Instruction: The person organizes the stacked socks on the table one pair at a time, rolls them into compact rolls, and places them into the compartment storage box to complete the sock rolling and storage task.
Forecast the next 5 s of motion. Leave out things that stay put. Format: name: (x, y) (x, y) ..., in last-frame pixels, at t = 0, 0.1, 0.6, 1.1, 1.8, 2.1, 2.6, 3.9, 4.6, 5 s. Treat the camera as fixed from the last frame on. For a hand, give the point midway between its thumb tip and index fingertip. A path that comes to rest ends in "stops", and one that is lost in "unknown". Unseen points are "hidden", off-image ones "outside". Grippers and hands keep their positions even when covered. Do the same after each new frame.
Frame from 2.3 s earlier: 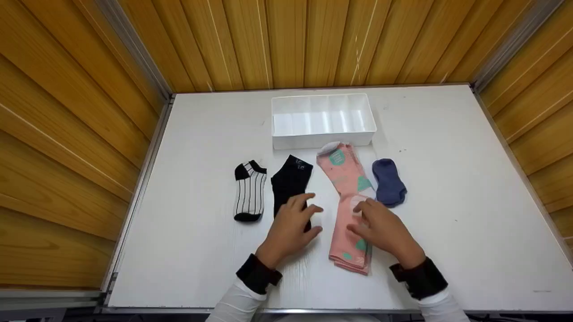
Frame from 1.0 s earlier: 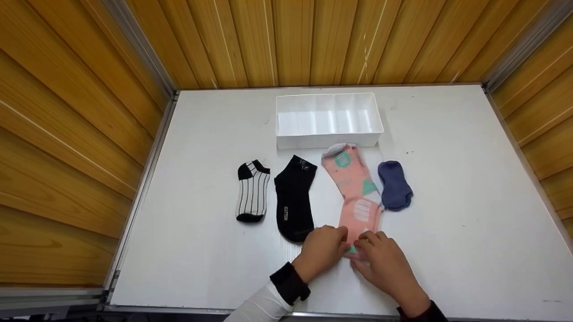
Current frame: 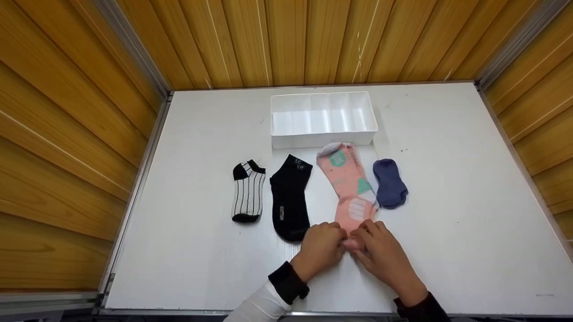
left hand: (349, 247) (348, 246) (352, 240) (351, 242) (354, 239) (353, 241) (347, 241) (345, 237) (347, 235) (343, 239)
right hand: (357, 248) (358, 249) (357, 243) (355, 242) (359, 243) (362, 250) (360, 246) (363, 240) stops

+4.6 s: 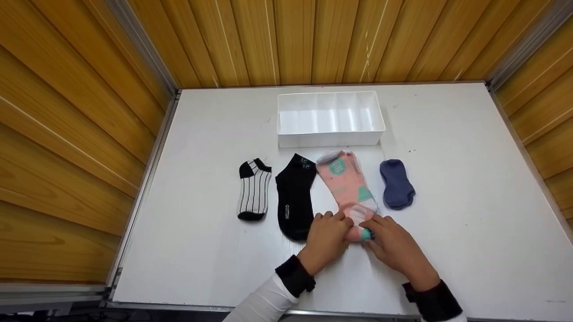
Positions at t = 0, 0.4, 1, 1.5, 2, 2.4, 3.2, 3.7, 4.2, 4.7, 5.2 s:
left hand: (352, 235) (348, 239) (352, 235) (355, 233) (352, 230) (350, 230) (351, 229) (354, 231) (355, 226) (348, 223) (348, 227)
right hand: (368, 238) (367, 238) (364, 236) (362, 236) (362, 233) (362, 234) (363, 234) (359, 233) (360, 229) stops

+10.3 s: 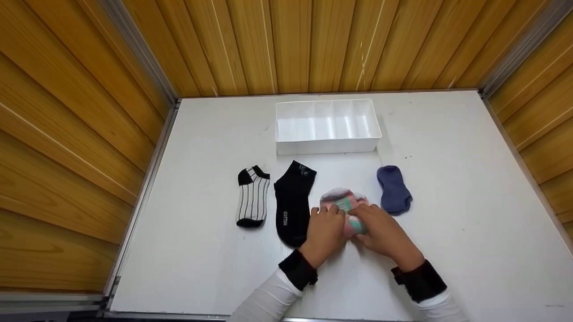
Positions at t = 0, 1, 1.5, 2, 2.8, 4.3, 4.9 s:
pink socks with green patterns: (347, 213) (347, 216) (346, 217) (347, 217) (350, 216) (344, 205) (338, 200)
left hand: (349, 228) (352, 227) (350, 227) (351, 223) (355, 218) (344, 203) (301, 153)
right hand: (357, 229) (356, 228) (356, 228) (356, 225) (356, 222) (354, 208) (353, 204)

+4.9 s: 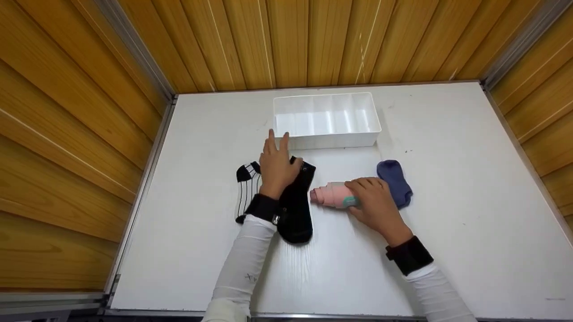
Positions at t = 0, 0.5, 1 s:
pink socks with green patterns: (338, 196) (336, 194) (331, 152)
left hand: (299, 149) (288, 143) (286, 146)
right hand: (352, 199) (354, 199) (342, 160)

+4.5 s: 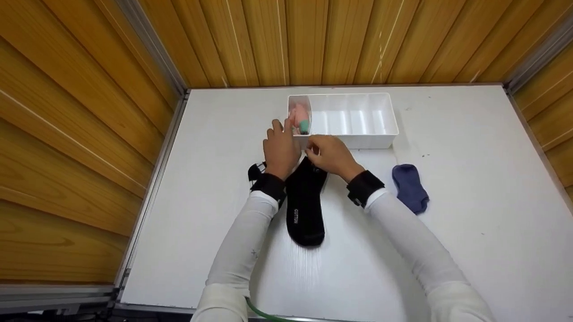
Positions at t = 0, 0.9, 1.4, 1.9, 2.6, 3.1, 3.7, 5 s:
black ankle socks: (305, 202) (309, 205) (306, 191) (316, 193) (342, 192) (342, 195) (339, 194) (338, 192)
left hand: (299, 134) (318, 178) (344, 190) (353, 203) (352, 209) (348, 235) (345, 232) (344, 228)
right hand: (314, 153) (334, 181) (352, 209) (363, 200) (354, 239) (358, 243) (356, 229) (355, 227)

